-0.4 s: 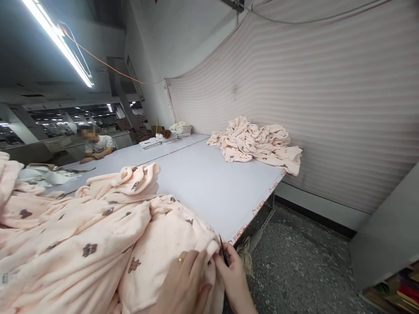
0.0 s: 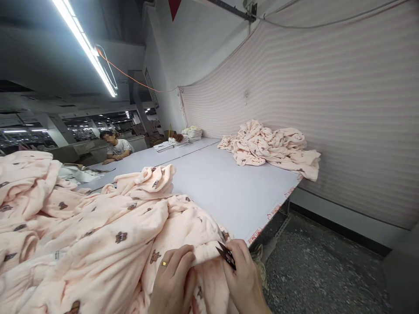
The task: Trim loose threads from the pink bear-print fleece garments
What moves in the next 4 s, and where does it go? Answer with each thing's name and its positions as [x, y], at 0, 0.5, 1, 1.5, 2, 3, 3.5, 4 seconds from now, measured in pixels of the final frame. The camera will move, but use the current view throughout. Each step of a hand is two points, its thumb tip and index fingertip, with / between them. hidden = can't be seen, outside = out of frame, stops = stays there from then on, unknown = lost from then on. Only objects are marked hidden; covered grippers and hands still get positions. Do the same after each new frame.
black thread snips: [227, 255] [200, 263] [197, 264] [199, 268] [192, 267] [181, 289] [212, 274] outside
pink bear-print fleece garment: [187, 240] [179, 244] [175, 243] [176, 246] [175, 247] [176, 256] [177, 268] [182, 269]
left hand: [186, 268]/[196, 261] [184, 262]/[186, 257] stops
right hand: [231, 258]/[223, 250] [199, 269]/[195, 254] [198, 266]/[195, 256] [195, 267]/[193, 258] [191, 267]/[187, 265] [174, 298]/[168, 281] [202, 275]/[202, 266] outside/[187, 312]

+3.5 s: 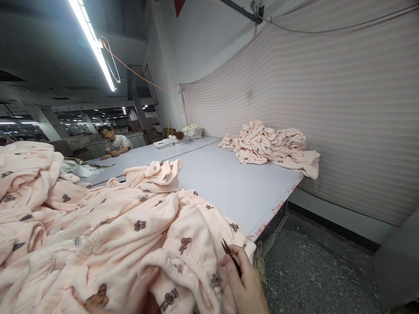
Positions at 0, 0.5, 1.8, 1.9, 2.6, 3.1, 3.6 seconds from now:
black thread snips: [231, 257] [218, 305] [260, 249] [258, 258] [242, 256] [231, 253] [232, 270]
pink bear-print fleece garment: [196, 253] [199, 255] [205, 244] [202, 238] [206, 236] [204, 237] [203, 239]
left hand: [158, 263]/[174, 257] [184, 260]/[176, 247] [237, 278]/[234, 253] [237, 270]/[233, 249] [213, 243]/[217, 244] [211, 244]/[216, 243] [200, 254]/[202, 247]
right hand: [223, 258]/[220, 251] [213, 306]/[207, 293] [245, 249]/[249, 246] [243, 254]/[248, 254] [233, 254]/[231, 250] [229, 257]/[224, 246] [227, 273]/[224, 267]

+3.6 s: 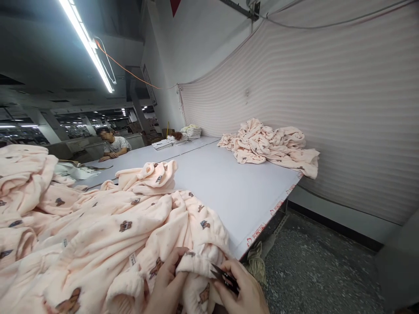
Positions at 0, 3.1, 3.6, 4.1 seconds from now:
black thread snips: [225, 278] [237, 267] [196, 216] [187, 229]
pink bear-print fleece garment: [196, 244] [196, 258] [177, 257] [185, 251]
pink bear-print fleece garment: [101, 253] hidden [81, 275] [78, 267]
right hand: [220, 281]/[217, 275] [223, 267]/[228, 266] [183, 219]/[187, 217] [182, 217]/[180, 219]

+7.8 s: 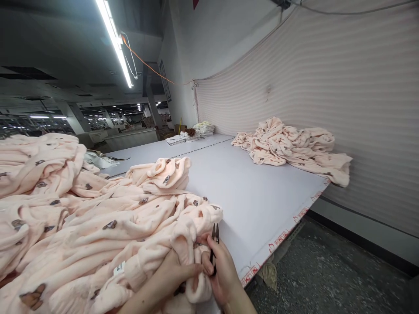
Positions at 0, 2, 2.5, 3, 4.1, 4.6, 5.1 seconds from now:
black thread snips: [214, 246] [221, 196] [248, 235] [251, 246] [225, 256] [235, 243] [224, 261]
pink bear-print fleece garment: [195, 244] [192, 249] [225, 246] hidden hidden hidden hidden
pink bear-print fleece garment: [115, 253] hidden [174, 239] [170, 248] [165, 249] stops
right hand: [209, 231]/[204, 236] [213, 193]/[216, 194] [234, 232]/[238, 239] [235, 240]/[236, 238] [231, 258]/[224, 248] [230, 245]/[230, 242] [223, 261]/[217, 252]

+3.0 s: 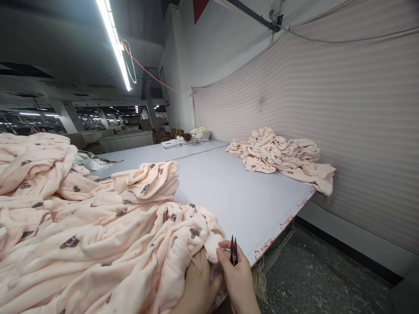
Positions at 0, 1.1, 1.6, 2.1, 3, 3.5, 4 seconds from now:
black thread snips: [234, 251] [209, 261] [220, 249] [207, 266] [225, 242] [197, 264] [206, 273]
pink bear-print fleece garment: [154, 253] [149, 255] [152, 253] [149, 253] [156, 252] [146, 251] [142, 254]
left hand: [216, 266]/[213, 246] [197, 270]/[204, 261] [193, 257]/[202, 257] [190, 255]/[202, 250] [191, 278]/[196, 272] [190, 250]/[189, 240] [173, 244]/[174, 233]
right hand: [219, 245]/[220, 244] [215, 264]/[208, 254] [215, 251]/[215, 247] [205, 267]/[201, 257] [217, 242]/[218, 246] [190, 259]/[183, 253] [198, 278]/[197, 267]

